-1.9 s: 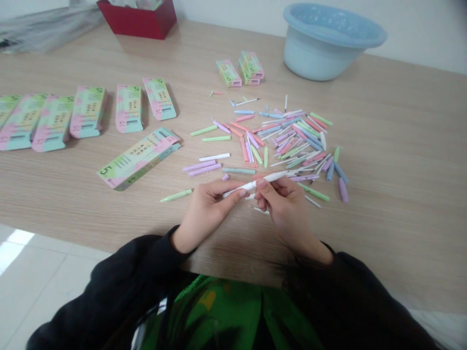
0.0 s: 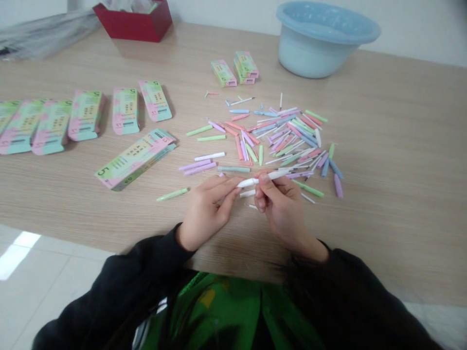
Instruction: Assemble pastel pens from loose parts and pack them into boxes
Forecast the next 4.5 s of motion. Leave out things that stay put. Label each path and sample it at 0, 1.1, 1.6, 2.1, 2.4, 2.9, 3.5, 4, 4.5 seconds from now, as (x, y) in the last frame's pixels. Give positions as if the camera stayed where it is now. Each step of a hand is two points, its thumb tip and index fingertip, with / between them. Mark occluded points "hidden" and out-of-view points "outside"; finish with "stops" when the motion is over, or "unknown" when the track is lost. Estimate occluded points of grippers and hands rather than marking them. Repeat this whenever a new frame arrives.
assembled white pen: (263, 178) hidden hidden (102, 157) hidden hidden hidden hidden hidden
open pastel pen box: (136, 159) (112, 156) (146, 194) (144, 184) (148, 176) (114, 144) (133, 161) stops
purple pen barrel with clip: (201, 169) (201, 169) (201, 169) (201, 169) (201, 169) (201, 169) (200, 172) (208, 176) (201, 189)
left hand: (242, 190)/(251, 190) (101, 201)/(141, 150) (135, 256)/(162, 171) (120, 236)/(172, 168) (121, 230)/(174, 168) (123, 160)/(107, 132) (147, 166)/(138, 146) (191, 191)/(196, 165) (207, 193)/(211, 200)

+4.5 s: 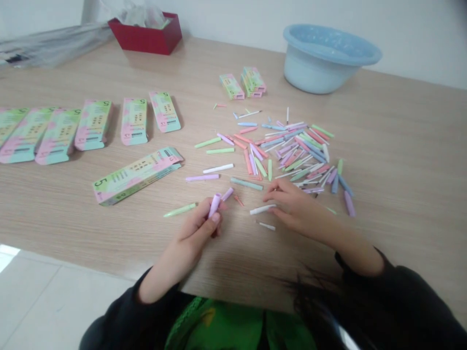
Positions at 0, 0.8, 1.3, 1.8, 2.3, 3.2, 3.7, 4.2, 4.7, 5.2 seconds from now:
purple pen barrel with clip: (214, 207) (237, 213) (244, 216) (244, 213) stops
small white pen plunger: (267, 227) (267, 227) (265, 226) (302, 201) (327, 202) (318, 207) (322, 211) (337, 208) (311, 226) (299, 230)
white pen barrel with clip: hidden hidden hidden hidden hidden hidden hidden (306, 128) (268, 209) (257, 228)
tapered white pen front barrel: (262, 209) (267, 194) stops
left hand: (221, 211)/(224, 218) (242, 216)/(246, 223) (246, 219)/(250, 218) (251, 220)/(251, 206) (262, 168)/(261, 175) (290, 127)/(290, 133) (301, 142)/(299, 145) (314, 139)/(305, 135) (289, 212)/(271, 216) (271, 231)/(259, 232)
right hand: (275, 204)/(265, 207) (274, 216)/(270, 210) (268, 224)/(265, 230) (307, 202)/(304, 206) (330, 205)/(325, 208) (326, 215)/(314, 210) (336, 223)/(322, 209) (339, 211)/(333, 209) (321, 230)/(319, 233) (312, 235)/(304, 244)

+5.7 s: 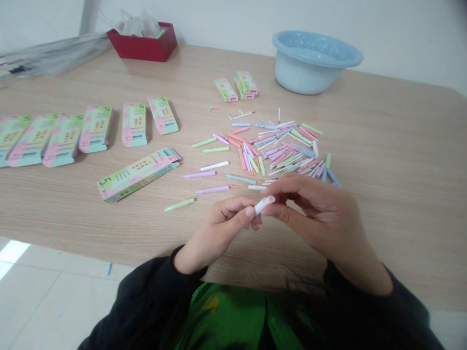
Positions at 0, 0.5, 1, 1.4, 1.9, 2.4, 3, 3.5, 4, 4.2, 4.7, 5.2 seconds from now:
white pen barrel with clip: (260, 206) (255, 200) (229, 158) (225, 155) (235, 166) (240, 195) (241, 197) (243, 201) (239, 200) (247, 204) (247, 207) (246, 212)
white ink refill: hidden hidden hidden hidden hidden (282, 179) (276, 180) (280, 194) (251, 172) (257, 194) (265, 193) (272, 201)
left hand: (260, 207)/(260, 226) (251, 197)/(256, 220) (236, 151)/(242, 162) (229, 145)/(237, 139) (238, 178)/(248, 173) (243, 203)/(246, 200) (243, 203)/(246, 202) (244, 205)/(250, 204) (242, 206)/(248, 205) (247, 208)/(252, 207) (247, 212)/(253, 209) (243, 214)/(255, 215)
right hand: (264, 206)/(263, 199) (271, 207)/(262, 195) (269, 200)/(261, 202) (266, 206)/(258, 211) (273, 208)/(265, 211) (308, 185)/(297, 185) (275, 178)/(270, 183) (278, 190)/(269, 197) (316, 165)/(305, 139) (276, 200)/(268, 176) (264, 193)/(264, 205) (269, 205)/(261, 209)

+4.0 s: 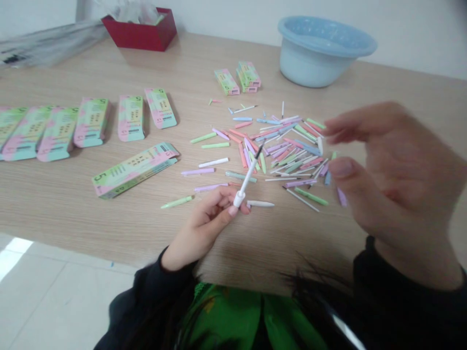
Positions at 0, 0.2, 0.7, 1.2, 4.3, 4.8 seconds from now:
white pen barrel with clip: (238, 201) (246, 206) (246, 208) (244, 214) hidden hidden
white ink refill: (251, 171) (257, 195) (266, 195) (273, 204) hidden (216, 205)
left hand: (241, 207)/(247, 206) (246, 210)/(251, 208) (245, 214)/(252, 210) (242, 216)/(254, 217) unknown
right hand: (324, 167)/(313, 137) (277, 203)/(270, 176) (264, 195)/(264, 208) (270, 208)/(260, 214) (265, 142)/(263, 149) (234, 180)/(225, 189)

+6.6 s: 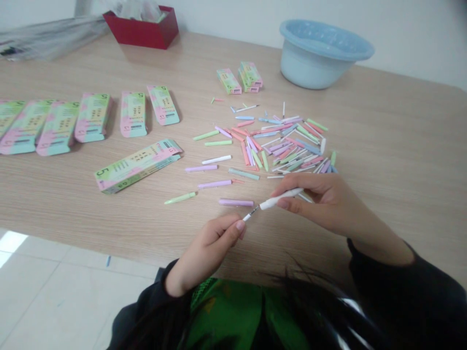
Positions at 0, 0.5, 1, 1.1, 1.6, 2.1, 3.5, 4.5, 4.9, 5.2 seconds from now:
purple pen barrel with clip: (215, 184) (215, 184) (215, 184) (215, 184) (215, 184) (215, 184) (215, 184) (215, 184) (215, 184) (216, 193)
white pen barrel with clip: hidden hidden (251, 223) (249, 222) (254, 224) hidden hidden (229, 156) (223, 160) (223, 160)
white ink refill: (247, 218) (251, 226) hidden hidden hidden hidden (271, 196) (289, 190) stops
tapered white pen front barrel: (281, 198) (273, 211) (280, 209) (279, 205) (281, 202) (296, 192) (276, 185) stops
left hand: (244, 222)/(234, 244) (253, 232)/(252, 247) (260, 228)/(261, 230) (257, 224)/(261, 229) (260, 226)/(262, 238) (269, 214)/(259, 236) (258, 210)/(262, 216) (233, 158)/(233, 147) (185, 154)/(190, 138) (211, 198)/(213, 190)
right hand: (276, 201)/(273, 200) (265, 215)/(266, 216) (270, 214)/(271, 213) (268, 212)/(270, 213) (270, 207)/(271, 211) (291, 192)/(284, 201) (286, 177)/(279, 186) (300, 174)/(293, 185) (302, 170)/(296, 182) (299, 171)/(292, 180)

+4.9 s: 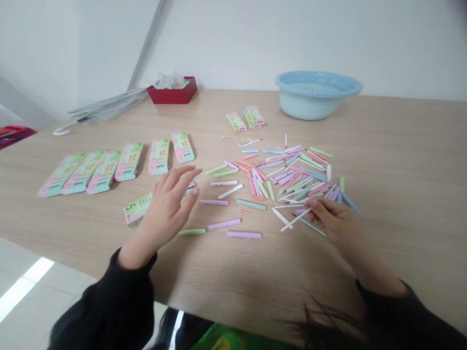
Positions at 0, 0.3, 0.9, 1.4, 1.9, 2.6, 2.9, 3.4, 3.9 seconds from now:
purple pen barrel with clip: (224, 225) (227, 223) (253, 225) (266, 238) (257, 243) (250, 232) (251, 229) (243, 239) (244, 232)
white ink refill: (298, 218) (296, 219) (303, 211) (301, 221) (315, 202) (270, 225) (265, 227) (264, 230) (265, 222)
left hand: (199, 190)/(204, 175) (222, 229)/(224, 221) (249, 234)/(258, 228) (265, 245)/(275, 234) (256, 241)/(270, 245) (272, 235)/(262, 256) (269, 229)/(258, 254) (262, 227)/(265, 246) (266, 222)/(268, 242)
right hand: (309, 200)/(305, 212) (305, 201)/(301, 209) (324, 196)/(316, 201) (312, 208)/(305, 218) (333, 178)/(324, 190) (270, 212)/(260, 223) (266, 220)/(250, 223) (271, 224)/(260, 212) (287, 233)/(280, 232)

